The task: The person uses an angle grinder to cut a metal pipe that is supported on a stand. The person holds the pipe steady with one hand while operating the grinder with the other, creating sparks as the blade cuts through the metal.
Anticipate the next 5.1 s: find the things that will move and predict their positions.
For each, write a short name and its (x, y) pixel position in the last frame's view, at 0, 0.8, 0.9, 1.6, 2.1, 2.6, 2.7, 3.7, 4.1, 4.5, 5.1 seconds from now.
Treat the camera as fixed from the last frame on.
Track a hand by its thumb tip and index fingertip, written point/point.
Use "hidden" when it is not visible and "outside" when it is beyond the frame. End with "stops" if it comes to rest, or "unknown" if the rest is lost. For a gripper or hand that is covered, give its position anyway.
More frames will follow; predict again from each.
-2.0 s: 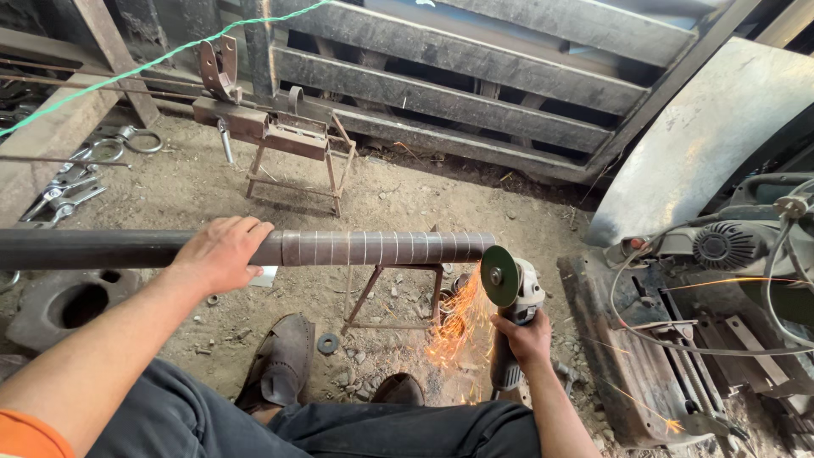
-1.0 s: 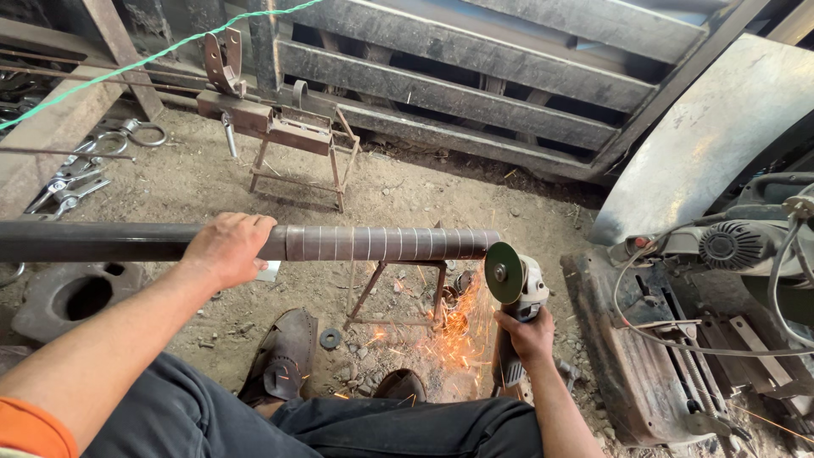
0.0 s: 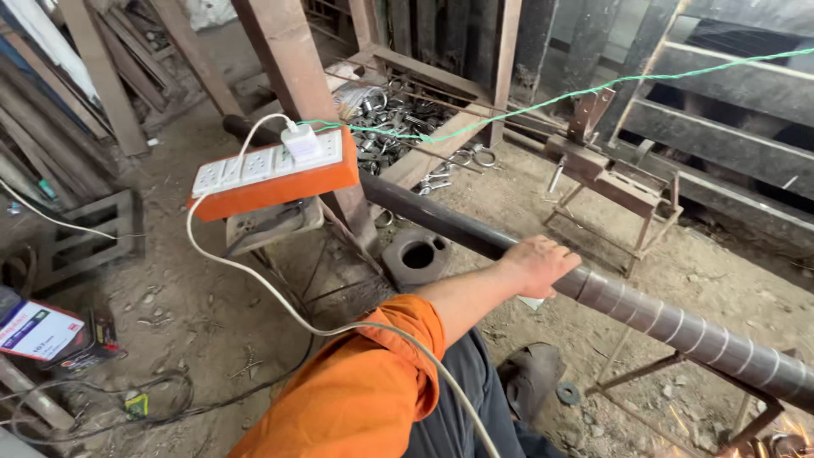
angle grinder with green disc: (595, 327) (598, 331) (540, 306) (522, 297) stops
long metal pipe with white marks: (575, 281) (372, 227) (318, 224) (293, 237) stops
left hand: (553, 298)/(570, 262) (358, 242)/(369, 206) (297, 245)/(307, 198) (266, 260)/(273, 213) (268, 264)/(275, 213) (268, 259)/(274, 210) (267, 260)/(274, 212) (266, 265)/(268, 222) (272, 266)/(274, 211) (270, 263)/(276, 214) (267, 265)/(268, 226)
right hand: (693, 395)/(722, 400) (574, 345)/(592, 346) (520, 319)/(537, 313) (501, 314)/(517, 305) stops

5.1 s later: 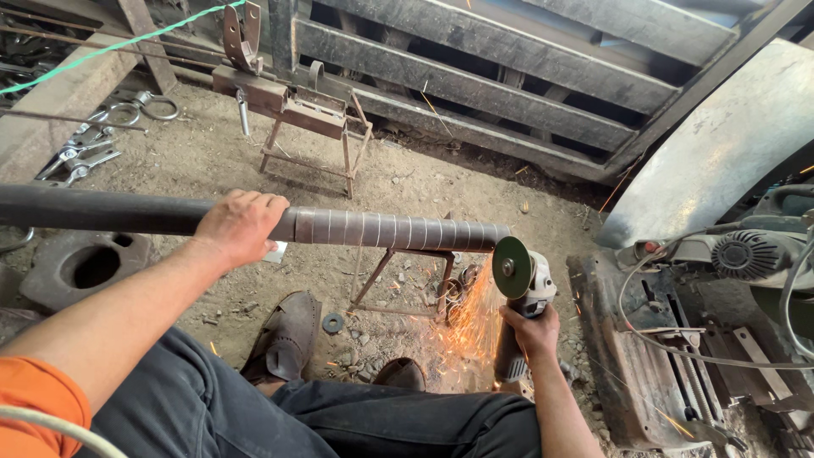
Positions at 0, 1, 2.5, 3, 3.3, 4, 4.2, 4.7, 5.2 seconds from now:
left hand: (272, 249)/(275, 210) (276, 246)/(286, 198) (282, 247)/(287, 201) (278, 247)/(278, 210) (280, 248)/(288, 196) stops

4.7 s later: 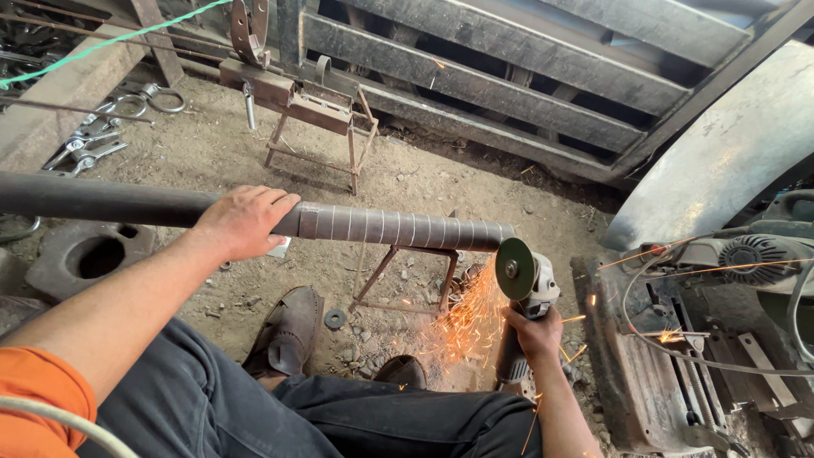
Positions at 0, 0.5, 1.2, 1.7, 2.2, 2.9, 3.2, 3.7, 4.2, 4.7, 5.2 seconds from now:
angle grinder with green disc: (528, 293) (527, 293) (529, 292) (529, 292) (524, 293) (529, 290) (527, 292) (572, 269) (586, 258) (542, 263) (515, 290)
long metal pipe with white marks: (304, 220) (301, 221) (303, 221) (303, 221) (301, 220) (303, 222) (306, 222) (319, 209) (334, 216) (309, 228) (303, 230)
left hand: (283, 244)/(294, 194) (286, 241)/(292, 195) (288, 247)/(286, 204) (287, 247)/(280, 208) (281, 239)/(294, 190) (280, 243)/(286, 203) (282, 243)/(288, 206) (287, 226)/(305, 183) (322, 233)/(333, 183) (287, 226)/(289, 225) (281, 227)/(281, 228)
right hand: (507, 310)/(523, 304) (505, 312)/(527, 306) (506, 310)/(528, 304) (506, 309)/(527, 304) (504, 313)/(524, 306) (506, 309)/(524, 303) (504, 311)/(520, 304) (547, 283)/(561, 274) (559, 268)/(578, 257) (516, 276)/(534, 267) (495, 307)/(512, 295)

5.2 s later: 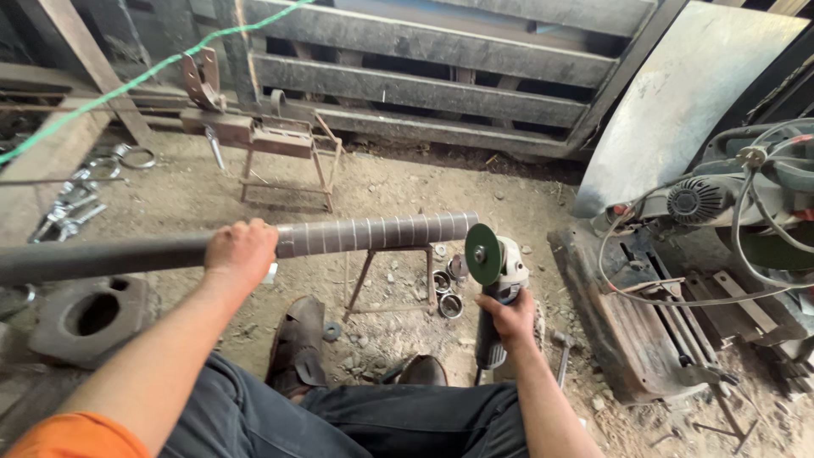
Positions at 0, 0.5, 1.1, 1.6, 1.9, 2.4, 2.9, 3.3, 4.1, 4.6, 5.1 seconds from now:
left hand: (260, 240)/(260, 241) (258, 235)/(258, 236) (262, 226)/(260, 229) (262, 225)/(262, 229) (262, 226)/(261, 228) (263, 228)/(262, 230) (261, 228)/(258, 231) (269, 243)/(260, 218) (270, 242)/(272, 215) (270, 247)/(271, 213) (269, 248)/(274, 205)
right hand: (479, 298)/(495, 285) (478, 298)/(496, 291) (477, 302)/(497, 297) (477, 304)/(498, 300) (476, 305)/(497, 301) (477, 305)/(496, 301) (476, 305)/(496, 299) (473, 302)/(495, 297) stops

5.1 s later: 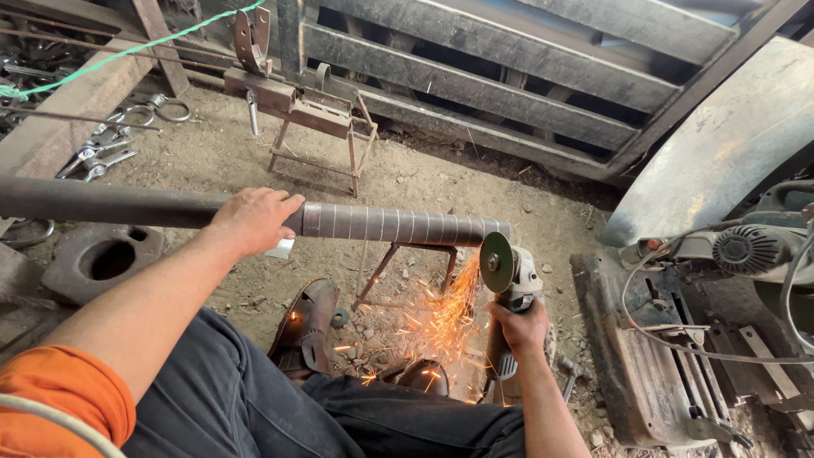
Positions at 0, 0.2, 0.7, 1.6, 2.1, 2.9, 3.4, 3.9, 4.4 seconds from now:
angle grinder with green disc: (513, 289) (513, 289) (517, 289) (456, 290) (515, 292) stops
long metal pipe with white marks: (308, 219) (309, 220) (312, 216) (232, 246) (311, 221) stops
left hand: (292, 237)/(299, 195) (291, 236)/(300, 194) (295, 235)/(303, 193) (215, 265)/(222, 219) (292, 240)/(301, 196) (295, 241)/(304, 198) (294, 240)/(303, 197) stops
right hand: (491, 307)/(507, 301) (491, 306)/(508, 300) (496, 306)/(512, 300) (443, 309)/(458, 299) (496, 307)/(513, 304) stops

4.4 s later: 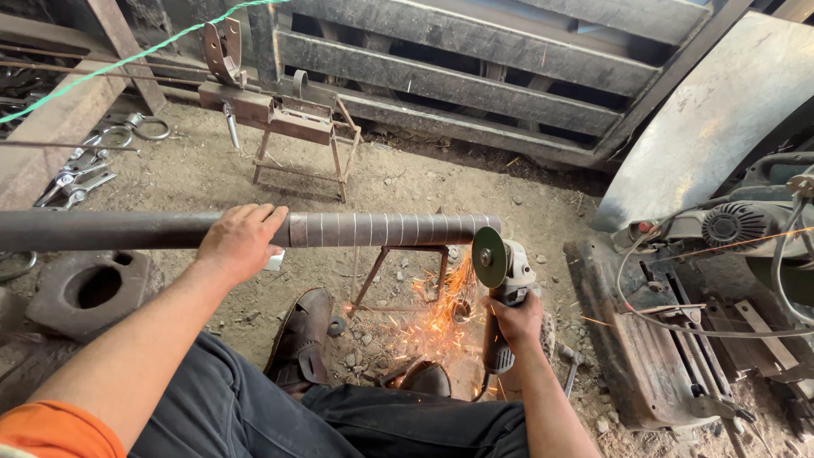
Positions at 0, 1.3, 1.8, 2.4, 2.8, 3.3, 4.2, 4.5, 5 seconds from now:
left hand: (279, 253)/(282, 206) (259, 237)/(278, 200) (267, 240)/(277, 206) (266, 240)/(277, 207) (255, 236)/(276, 205) (258, 233)/(276, 207) (262, 235)/(276, 206) (257, 228)/(277, 206) (265, 239)/(276, 205)

